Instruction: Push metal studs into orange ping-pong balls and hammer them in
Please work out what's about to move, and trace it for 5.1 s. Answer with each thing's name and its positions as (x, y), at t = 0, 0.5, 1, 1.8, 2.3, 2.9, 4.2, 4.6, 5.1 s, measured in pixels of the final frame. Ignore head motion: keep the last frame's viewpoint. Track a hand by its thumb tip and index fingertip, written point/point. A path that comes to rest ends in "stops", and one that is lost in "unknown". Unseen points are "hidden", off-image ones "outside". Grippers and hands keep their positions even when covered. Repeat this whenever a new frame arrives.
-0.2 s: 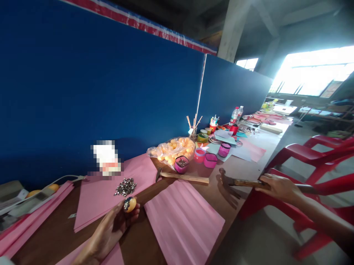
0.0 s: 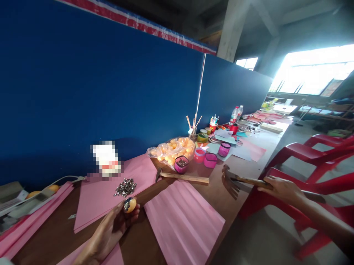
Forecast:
orange ping-pong ball with metal studs: (130, 205) (130, 204) (130, 205) (127, 212) (137, 227) (137, 227) (147, 229) (147, 231) (132, 209)
large claw hammer with dark handle: (254, 183) (251, 183) (248, 185) (248, 185) (248, 185) (250, 183) (215, 187) (216, 184) (216, 183)
creased pink paper sheet: (184, 219) (184, 219) (180, 224) (164, 224) (166, 225) (173, 212) stops
left hand: (126, 204)/(132, 199) (125, 204)/(133, 200) (125, 204)/(132, 201) (120, 207)/(136, 204) (134, 218)/(148, 215) (133, 218)/(147, 216) (141, 219)/(157, 215) (140, 222)/(156, 219) (127, 206)/(140, 204)
right hand: (260, 187)/(267, 187) (253, 183)/(258, 184) (206, 225)/(191, 219) outside/(159, 230) (171, 263)/(166, 228) (257, 185)/(251, 177) (223, 184)/(215, 181) (224, 180)/(216, 178) (167, 172)/(160, 167)

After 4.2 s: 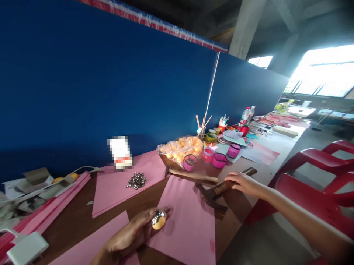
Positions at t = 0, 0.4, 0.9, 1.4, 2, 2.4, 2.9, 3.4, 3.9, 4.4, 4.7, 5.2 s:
orange ping-pong ball with metal studs: (159, 220) (158, 222) (145, 200) (133, 192) (127, 187) (128, 187) (128, 188) (129, 188) (130, 185) (128, 187) (127, 186) (127, 190)
left hand: (153, 211)/(167, 208) (152, 213)/(167, 212) (140, 198)/(152, 196) (128, 193)/(136, 189) (125, 192)/(124, 182) (124, 191)/(126, 182) (125, 192)/(125, 185) (124, 191)/(127, 183) (125, 191)/(126, 186) (127, 191)/(130, 185) (124, 191)/(126, 187) (121, 190)/(124, 187)
right hand: (232, 185)/(224, 181) (233, 181)/(225, 178) (178, 168)/(171, 163) (147, 175)/(142, 174) (135, 186)/(130, 179) (135, 188)/(129, 180) (132, 191)/(127, 181) (132, 190)/(128, 181) (134, 185)/(131, 180) (132, 193)/(129, 180) (148, 172)/(144, 168) (150, 179)/(145, 180)

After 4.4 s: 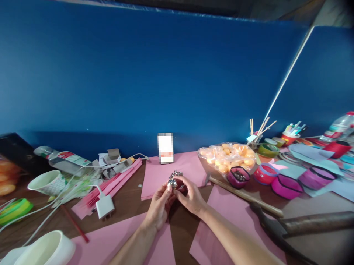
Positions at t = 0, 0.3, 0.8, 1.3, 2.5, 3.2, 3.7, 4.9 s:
left hand: (171, 187)/(173, 182) (169, 186)/(170, 182) (166, 185)/(168, 182) (167, 184)/(169, 180) (167, 185)/(166, 175) stops
right hand: (175, 191)/(174, 178) (191, 175)/(187, 169) (190, 181)/(185, 180) (189, 180)/(186, 182) (178, 185)/(179, 188) (178, 186)/(178, 188) (180, 182)/(181, 184) (180, 182)/(179, 181)

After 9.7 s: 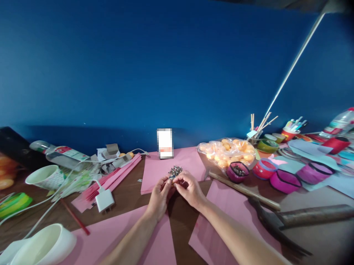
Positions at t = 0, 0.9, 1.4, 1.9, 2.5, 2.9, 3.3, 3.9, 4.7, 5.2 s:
left hand: (170, 180)/(173, 176) (171, 181)/(173, 175) (167, 179)/(168, 173) (169, 179)/(170, 173) (169, 180)/(170, 174) (169, 180)/(169, 174) (169, 180)/(169, 174) (169, 180)/(168, 170) stops

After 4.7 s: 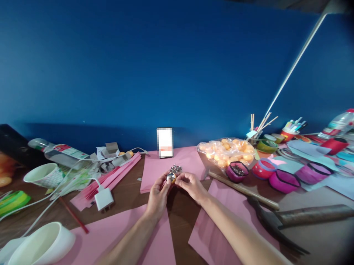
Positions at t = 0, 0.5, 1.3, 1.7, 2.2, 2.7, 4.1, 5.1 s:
left hand: (170, 179)/(169, 170) (171, 180)/(169, 170) (171, 180)/(169, 170) (171, 181)/(169, 171) (170, 180)/(171, 171) (172, 181)/(171, 171) (169, 179)/(174, 177) (168, 180)/(173, 177)
right hand: (176, 181)/(177, 183) (176, 181)/(177, 182) (176, 181)/(177, 182) (176, 180)/(177, 182) (177, 178)/(177, 176) (176, 181)/(174, 175) (191, 158)/(186, 158) (224, 180)/(219, 178)

